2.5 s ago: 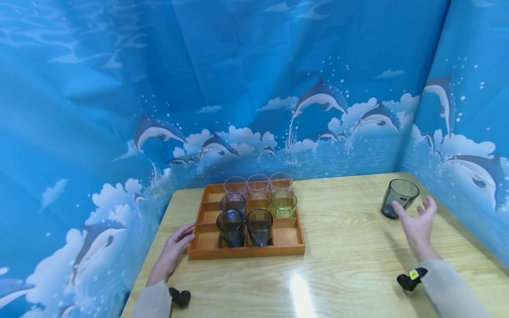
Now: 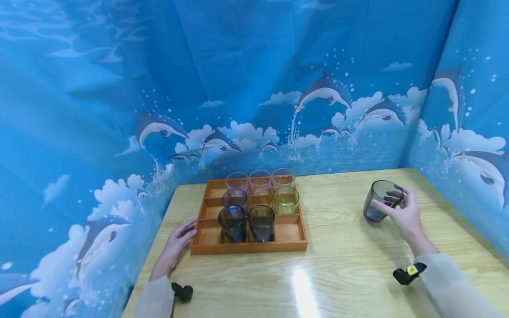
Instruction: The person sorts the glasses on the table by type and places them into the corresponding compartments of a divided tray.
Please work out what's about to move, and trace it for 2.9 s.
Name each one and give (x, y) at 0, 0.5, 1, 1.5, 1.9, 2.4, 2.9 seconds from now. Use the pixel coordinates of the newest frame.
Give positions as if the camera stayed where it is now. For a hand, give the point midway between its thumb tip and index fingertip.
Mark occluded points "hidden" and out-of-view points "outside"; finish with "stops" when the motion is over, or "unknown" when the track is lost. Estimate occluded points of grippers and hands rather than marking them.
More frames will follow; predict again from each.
dark gray glass: (382, 201) (362, 204) (337, 207) (314, 209) (299, 211) (296, 217) hidden
right hand: (386, 193) (364, 196) (338, 200) (315, 203) (300, 206) (296, 211) unknown

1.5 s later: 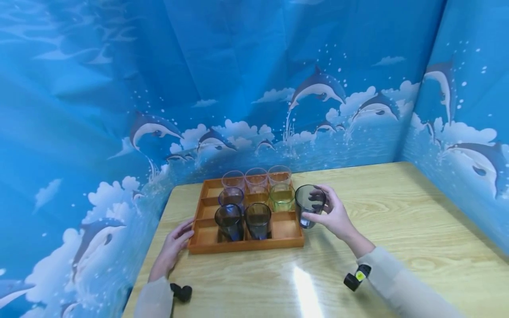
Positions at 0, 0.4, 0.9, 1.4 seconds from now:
dark gray glass: (309, 206) (295, 208) (292, 214) hidden
right hand: (310, 200) (295, 203) (292, 208) unknown

